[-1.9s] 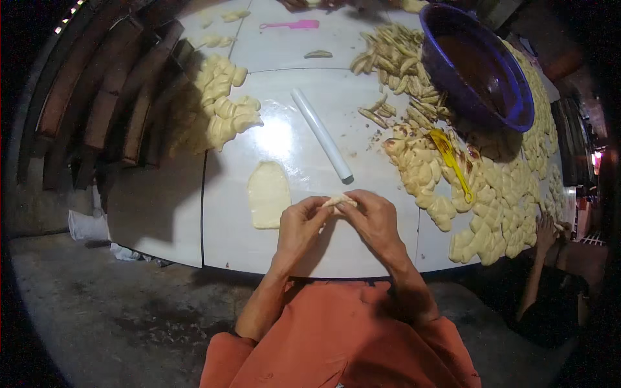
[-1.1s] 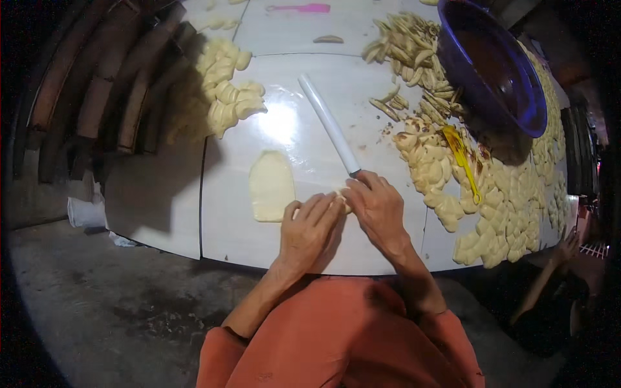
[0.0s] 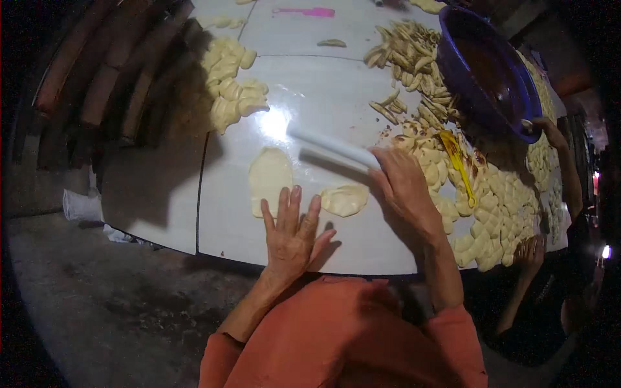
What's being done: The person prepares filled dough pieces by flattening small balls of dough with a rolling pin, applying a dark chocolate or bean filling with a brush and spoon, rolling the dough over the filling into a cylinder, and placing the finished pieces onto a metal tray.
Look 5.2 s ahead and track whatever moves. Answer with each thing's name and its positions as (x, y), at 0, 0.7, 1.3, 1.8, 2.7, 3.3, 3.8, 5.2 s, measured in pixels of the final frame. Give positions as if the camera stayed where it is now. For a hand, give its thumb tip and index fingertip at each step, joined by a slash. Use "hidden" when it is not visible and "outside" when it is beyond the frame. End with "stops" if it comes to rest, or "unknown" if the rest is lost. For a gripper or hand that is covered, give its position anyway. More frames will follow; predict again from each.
white rolling pin: (338, 148) (340, 151) (350, 214) (344, 192) (374, 139) stops
yellow plastic scoop: (456, 162) (456, 162) (456, 162) (456, 162) (456, 153) (498, 147) (488, 89) (484, 105)
left hand: (332, 230)/(315, 194) (330, 105)/(323, 79) (339, 204)/(334, 171) (335, 198)/(322, 165) (349, 194)/(341, 154) (329, 221)/(308, 189) (316, 230)/(295, 202) (317, 219)/(295, 190)
right hand: (376, 170)/(374, 151) (357, 113)/(370, 91) (362, 219)/(363, 190) (359, 189)/(365, 161) (439, 160)/(447, 148) (493, 156)/(501, 144) (486, 98)/(489, 89) (484, 101)/(478, 109)

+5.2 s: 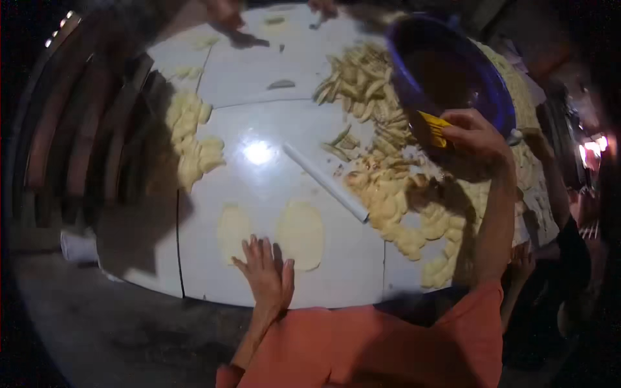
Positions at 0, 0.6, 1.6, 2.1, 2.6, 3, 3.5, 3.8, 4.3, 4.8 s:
yellow plastic scoop: (440, 129) (322, 246) (413, 212) (494, 122) (481, 127) (480, 131) (482, 131) (511, 109) (547, 136) (533, 140)
long metal spoon: hidden hidden hidden hidden (464, 132) (455, 119) (443, 102) (484, 116) (517, 104) (503, 103)
left hand: (289, 260)/(264, 237) (296, 262)/(269, 237) (283, 250)/(273, 218) (345, 206)/(353, 179) (431, 130)/(442, 116) (462, 129)/(457, 128) (463, 134)/(458, 132) (489, 120)/(491, 107) (522, 111)/(516, 100) (510, 98)/(502, 92)
right hand: (440, 124)/(435, 132) (348, 249)/(340, 238) (412, 225)/(417, 204) (502, 121)/(503, 119) (489, 126)/(485, 121) (481, 129)/(480, 126) (481, 127)/(480, 127) (514, 111)/(517, 109) (550, 143)/(550, 144) (532, 142)/(533, 145)

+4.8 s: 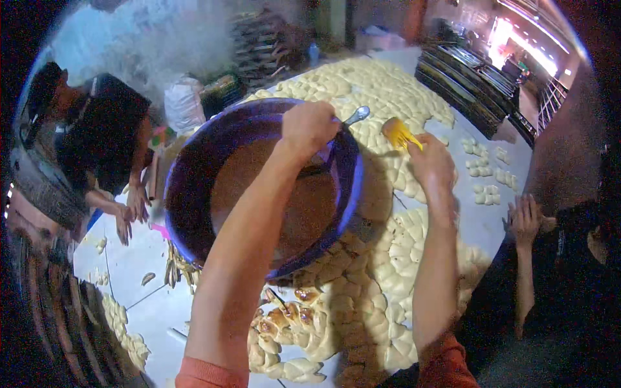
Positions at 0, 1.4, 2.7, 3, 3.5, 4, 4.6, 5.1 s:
yellow plastic scoop: (405, 137) (353, 163) (296, 146) (291, 192) (278, 259) (272, 222) (262, 229) (211, 274)
long metal spoon: (340, 131) (329, 129) (312, 150) stops
left hand: (338, 122)/(328, 121) (338, 114)/(327, 105) outside outside outside outside outside outside
right hand: (406, 141)/(413, 139) (360, 166)/(364, 161) (306, 157)/(312, 156) (315, 196)/(314, 180) (287, 269)/(288, 249) (278, 212)/(275, 203) (260, 223)/(270, 227) (206, 274)/(212, 269)

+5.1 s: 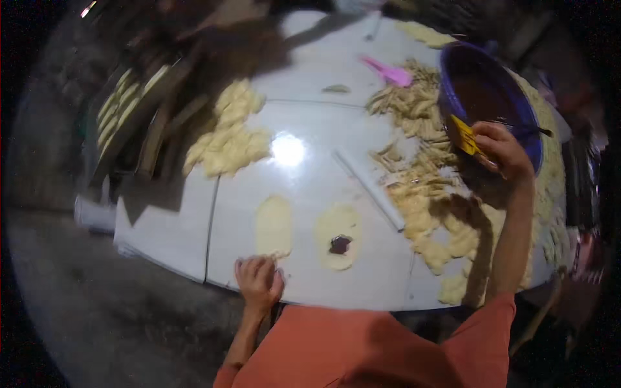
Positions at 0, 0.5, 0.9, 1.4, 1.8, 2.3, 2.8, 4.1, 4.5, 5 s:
yellow plastic scoop: (468, 139) (278, 240) (273, 240) (294, 237) (475, 161) (513, 171) hidden hidden hidden hidden
left hand: (276, 271)/(271, 259) (285, 270)/(279, 257) (301, 262)/(284, 235) (294, 271)/(278, 245) (281, 271)/(273, 253) (278, 268)/(273, 252) (277, 275)/(273, 259) (278, 279)/(272, 264) (280, 278)/(274, 262) (278, 275)/(275, 259)
right hand: (471, 136)/(466, 136) (306, 238)/(304, 227) (303, 245)/(303, 236) (314, 239)/(318, 229) (472, 171)/(475, 159) (510, 184)/(512, 182) (437, 184)/(446, 177) (435, 137)/(439, 128) (412, 142)/(409, 132) (394, 167)/(391, 164)

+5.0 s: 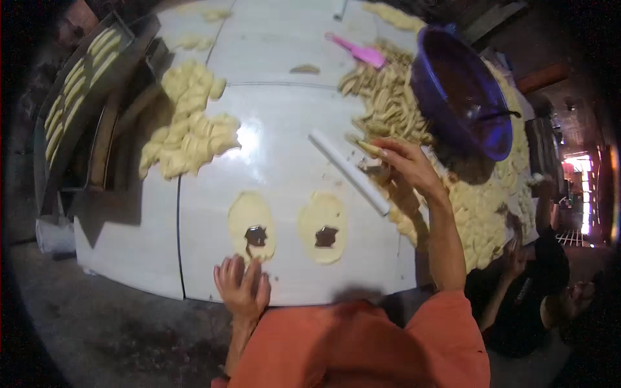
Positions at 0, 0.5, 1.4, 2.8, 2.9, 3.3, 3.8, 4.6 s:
oval dough piece: (324, 227) (324, 227) (324, 225) (323, 222) (324, 222) (323, 218) stops
banana slice: (369, 147) (323, 243) (322, 233) hidden hidden hidden hidden hidden
left hand: (260, 275)/(254, 260) (309, 267)/(311, 257) (299, 244)/(301, 233) (310, 241)/(308, 234) (310, 238)/(306, 231) (304, 230)/(297, 227) (297, 233)/(300, 218) (304, 230)/(307, 207)
right hand: (378, 149)/(372, 145) (335, 243)/(336, 234) (342, 234)/(337, 224) (340, 241)/(338, 230) (338, 238)/(339, 229) (342, 225)/(347, 222) (343, 228)/(342, 216) (343, 231)/(338, 210)

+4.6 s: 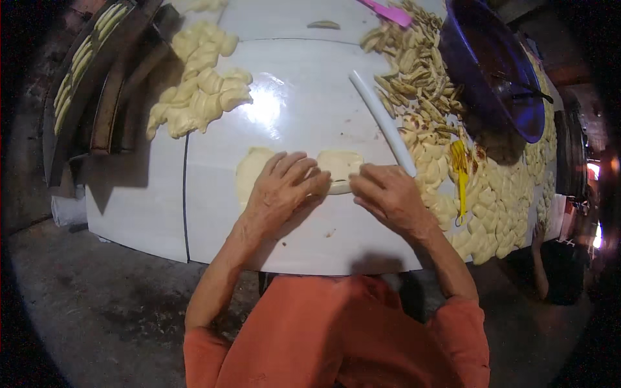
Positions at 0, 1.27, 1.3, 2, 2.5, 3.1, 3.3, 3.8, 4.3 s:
oval dough piece: (339, 175) (336, 154) (336, 152) (355, 205) (362, 206) stops
flattened dough piece: (251, 175) (251, 175) (251, 175) (251, 175) (251, 175) (251, 175) (251, 175) (251, 175) (261, 184)
banana slice: hidden hidden hidden hidden hidden hidden (413, 77) (374, 113) (264, 210)
left hand: (318, 192)/(323, 167) (318, 165)/(322, 147) (318, 163)/(322, 145) (325, 214)/(337, 200) (307, 216)/(316, 198) (305, 215)/(312, 197) (297, 219)/(301, 200) (266, 216)/(263, 199) (256, 215)/(253, 202)
right hand: (361, 196)/(357, 172) (358, 165)/(349, 144) (357, 164)/(348, 143) (369, 213)/(366, 197) (424, 89)/(430, 83) (416, 78)/(415, 73) (417, 77)/(416, 74) (382, 118)/(379, 117) (275, 211)/(272, 201)

